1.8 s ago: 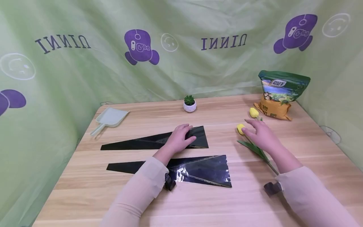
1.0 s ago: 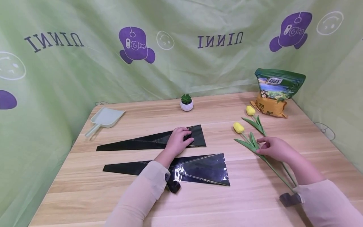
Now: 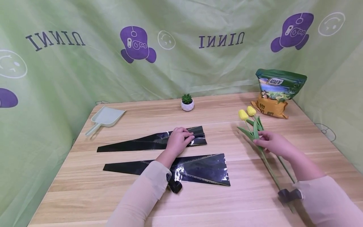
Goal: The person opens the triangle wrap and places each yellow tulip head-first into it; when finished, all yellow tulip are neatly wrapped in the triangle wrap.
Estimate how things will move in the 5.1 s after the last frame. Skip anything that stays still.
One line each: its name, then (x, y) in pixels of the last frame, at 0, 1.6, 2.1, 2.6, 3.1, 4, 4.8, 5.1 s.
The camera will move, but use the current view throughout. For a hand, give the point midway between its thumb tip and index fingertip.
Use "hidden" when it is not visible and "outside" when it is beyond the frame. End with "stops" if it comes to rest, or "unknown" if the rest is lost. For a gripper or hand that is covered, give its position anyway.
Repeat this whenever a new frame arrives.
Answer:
yellow tulip: (259, 146) (250, 118) (247, 119) (231, 125) (212, 130) (207, 130) (196, 131) (196, 132)
right hand: (255, 139) (263, 111) (256, 113) (235, 123) (214, 129) (225, 125) (213, 128) (215, 127)

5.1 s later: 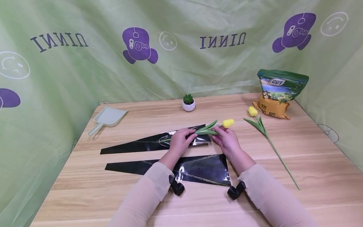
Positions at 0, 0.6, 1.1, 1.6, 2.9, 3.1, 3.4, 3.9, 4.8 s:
yellow tulip: (197, 132) (198, 133) (196, 134) (185, 136) (171, 139) stops
left hand: (197, 133) (196, 133) (197, 134) (198, 133) (198, 132) (198, 133) (198, 133) (197, 134) (203, 146)
right hand: (216, 127) (225, 130) (227, 128) (215, 131) (204, 135) (202, 135) (203, 135) (220, 132) (268, 135)

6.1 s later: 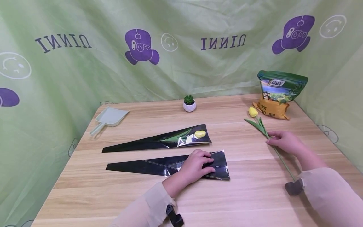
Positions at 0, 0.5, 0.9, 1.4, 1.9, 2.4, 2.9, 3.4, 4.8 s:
yellow tulip: (267, 136) (268, 136) (266, 136) (265, 129) (270, 118) (273, 124) (257, 135) (249, 142) (243, 146)
left hand: (215, 166) (214, 165) (214, 162) (214, 161) stops
right hand: (269, 138) (271, 137) (267, 137) (262, 129) (270, 120) (273, 123) (258, 134) (246, 142) (257, 140)

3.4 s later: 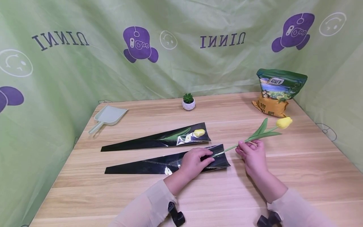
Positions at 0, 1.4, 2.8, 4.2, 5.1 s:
yellow tulip: (248, 140) (242, 145) (224, 150) (225, 152) (200, 160)
right hand: (245, 141) (257, 138) (246, 142) (259, 145) (231, 156)

